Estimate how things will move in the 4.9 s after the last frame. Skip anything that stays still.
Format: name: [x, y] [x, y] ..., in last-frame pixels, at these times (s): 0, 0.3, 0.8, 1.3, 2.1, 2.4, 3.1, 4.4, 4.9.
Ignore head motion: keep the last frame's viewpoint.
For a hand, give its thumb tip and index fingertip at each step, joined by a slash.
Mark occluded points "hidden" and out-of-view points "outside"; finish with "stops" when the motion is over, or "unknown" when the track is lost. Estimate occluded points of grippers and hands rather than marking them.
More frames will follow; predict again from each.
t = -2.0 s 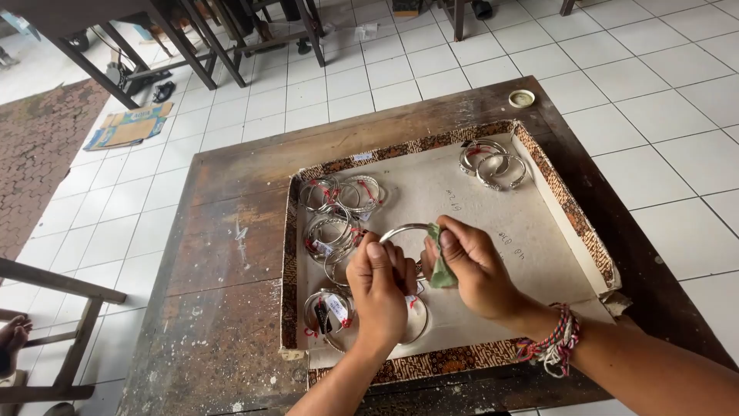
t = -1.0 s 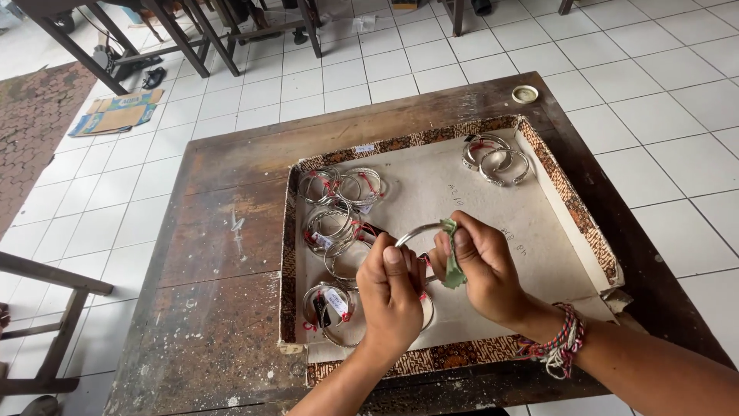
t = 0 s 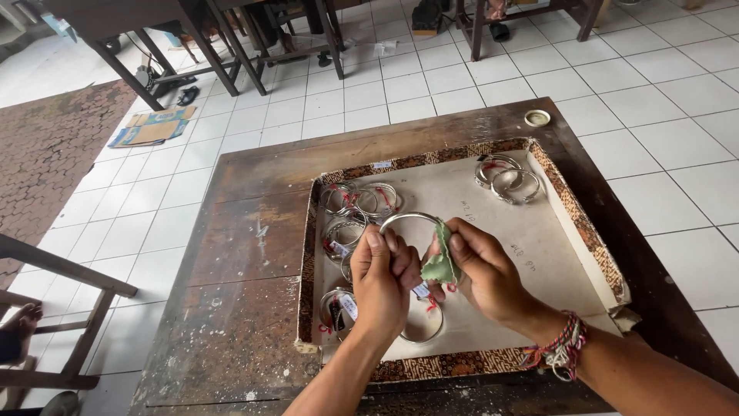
silver bangle with red string and tags: [410, 237] [423, 242] [428, 259] [433, 241] [431, 267] [419, 234] [433, 272] [418, 237] [430, 267]
green polishing cloth: [440, 258] [456, 259] [457, 272] [459, 253] [443, 270] [451, 249] [448, 277] [452, 254] [446, 259]
left hand: [372, 232]/[391, 251] [391, 246]/[406, 275] [410, 252]/[413, 281] [400, 238]/[416, 264] [428, 255]/[413, 279] [387, 238]/[400, 259] [409, 281]/[415, 283] [384, 242]/[399, 259] [417, 256]/[412, 285]
right hand: [450, 237]/[432, 254] [457, 233]/[454, 260] [446, 250]/[460, 270] [462, 229]/[455, 254] [435, 262]/[449, 275] [460, 225]/[450, 251] [435, 261]/[449, 279] [460, 227]/[447, 254] [442, 257]/[457, 275]

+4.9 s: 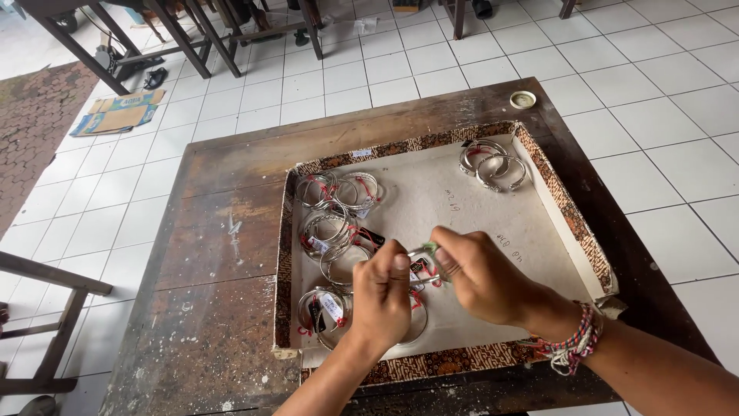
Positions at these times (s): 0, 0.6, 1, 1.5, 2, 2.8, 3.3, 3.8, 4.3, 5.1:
silver bangle with red string and tags: [418, 263] [422, 227] [420, 239] [418, 264] [418, 242] [422, 259] [421, 253] [424, 240] [435, 239] [422, 231]
green polishing cloth: [434, 254] [455, 230] [454, 248] [442, 276] [459, 250] [454, 262] [451, 258] [449, 239] [446, 231] [450, 230]
left hand: [403, 254]/[399, 283] [390, 233]/[414, 248] [392, 242]/[401, 270] [414, 253]/[401, 282] [369, 241]/[392, 221] [401, 246]/[419, 263] [404, 249]/[400, 253] [408, 247]/[408, 238] [418, 252]/[422, 253] [400, 244]/[409, 242]
right hand: [430, 253]/[446, 272] [458, 208]/[449, 225] [454, 220]/[446, 252] [426, 259]/[450, 271] [457, 221]/[449, 255] [446, 232]/[446, 263] [445, 227]/[448, 257] [450, 210]/[444, 238] [449, 206]/[438, 229] [440, 212]/[432, 205]

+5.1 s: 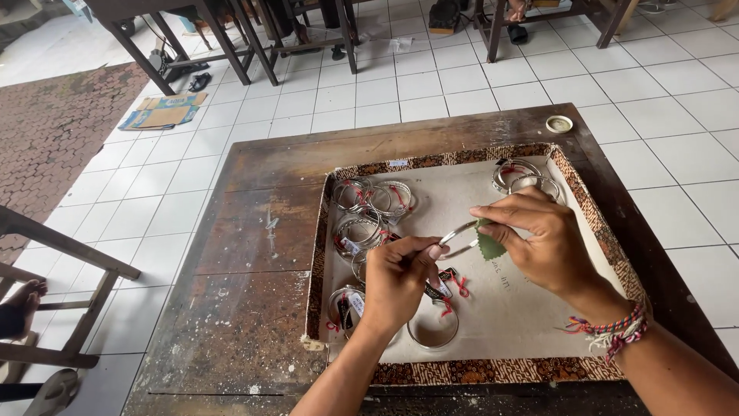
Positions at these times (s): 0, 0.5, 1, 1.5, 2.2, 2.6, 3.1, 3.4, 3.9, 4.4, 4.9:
silver bangle with red string and tags: [461, 239] [462, 242] [448, 257] [466, 245] [457, 254] [460, 250] [462, 248] [462, 252] [483, 240] [484, 254] [490, 266]
green polishing cloth: [488, 240] [488, 240] [471, 220] [480, 251] [463, 259] [464, 249] [473, 251] [468, 255] [469, 223] [473, 242] [469, 235]
left hand: [438, 249]/[447, 249] [430, 246]/[442, 248] [445, 256]/[453, 268] [435, 256]/[443, 257] [442, 255]/[448, 267] [441, 255]/[447, 268] [433, 250]/[438, 254] [451, 248]/[456, 257] [464, 229]/[472, 241] [469, 244]/[474, 255] [470, 245]/[474, 264]
right hand: [480, 223]/[472, 215] [477, 226]/[477, 219] [462, 246]/[441, 246] [491, 229]/[472, 233] [475, 256]/[464, 247] [473, 247]/[475, 250] [479, 247]/[483, 250] [465, 257]/[465, 256] [483, 212]/[477, 219] [485, 230]/[482, 239] [478, 233]/[476, 232]

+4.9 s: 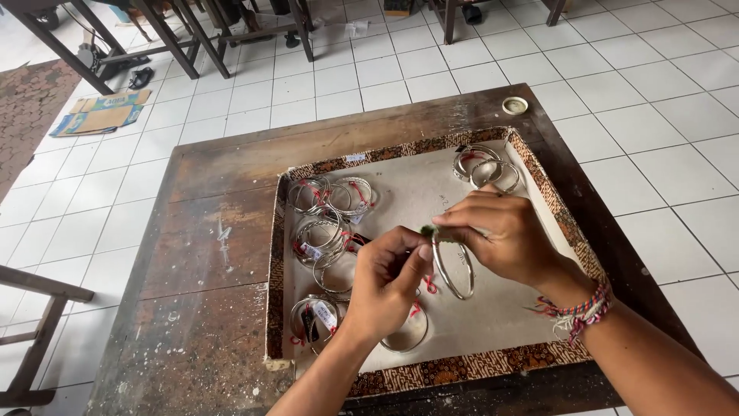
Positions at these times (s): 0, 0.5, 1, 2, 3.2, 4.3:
silver bangle with red string and tags: [453, 262] [440, 268] [413, 250] [441, 269] [431, 265] [437, 262]
green polishing cloth: [430, 231] [438, 278] [442, 239] [442, 262] hidden [437, 259]
left hand: [431, 243]/[436, 263] [410, 245]/[410, 257] [383, 230]/[382, 247] [412, 260]/[413, 255] [411, 242]/[409, 252] [411, 249]/[411, 250]
right hand: [438, 229]/[436, 228] [423, 260]/[416, 262] [459, 218]/[443, 227] [425, 251]/[422, 245] [424, 239]/[419, 240] [421, 254]/[418, 241]

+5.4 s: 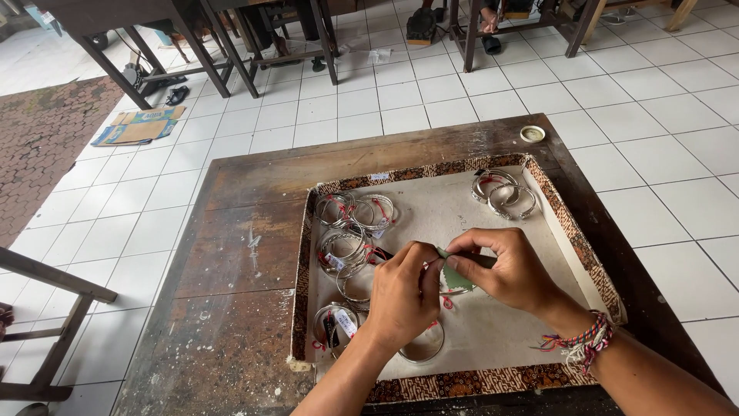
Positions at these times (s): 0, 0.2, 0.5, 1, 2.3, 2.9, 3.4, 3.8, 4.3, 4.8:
left hand: [433, 264]/[438, 263] [433, 263]/[436, 262] [437, 258]/[435, 266] [438, 258]/[438, 267] [436, 257]/[432, 261] [422, 251]/[421, 253] [431, 257]/[429, 261] stops

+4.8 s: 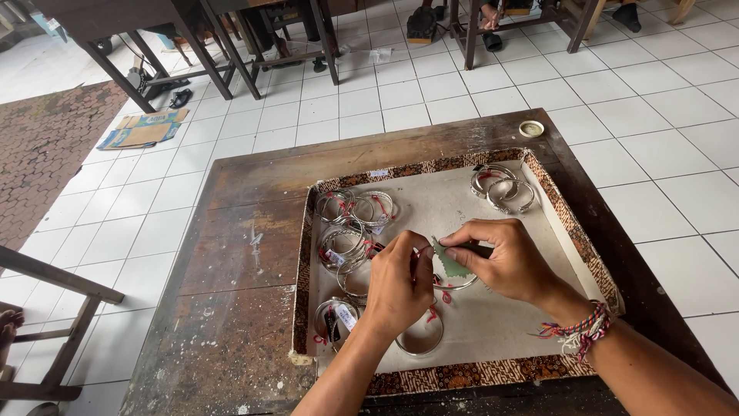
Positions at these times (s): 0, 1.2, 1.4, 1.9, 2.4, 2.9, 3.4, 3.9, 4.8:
silver bangle with red string and tags: [453, 267] [448, 271] [450, 268] [443, 268] [442, 258] [440, 245] [450, 232] [456, 226] [457, 222]
green polishing cloth: [453, 261] [444, 257] [437, 239] [442, 241] [447, 244] [445, 247] [465, 230] [474, 221] [470, 214]
right hand: [445, 246]/[441, 247] [443, 250]/[443, 262] [444, 238]/[448, 243] [444, 242]/[436, 245] [452, 232]/[446, 226] [443, 242]/[441, 239] [463, 225]/[462, 216] [479, 206]/[473, 204] [472, 203]/[467, 205]

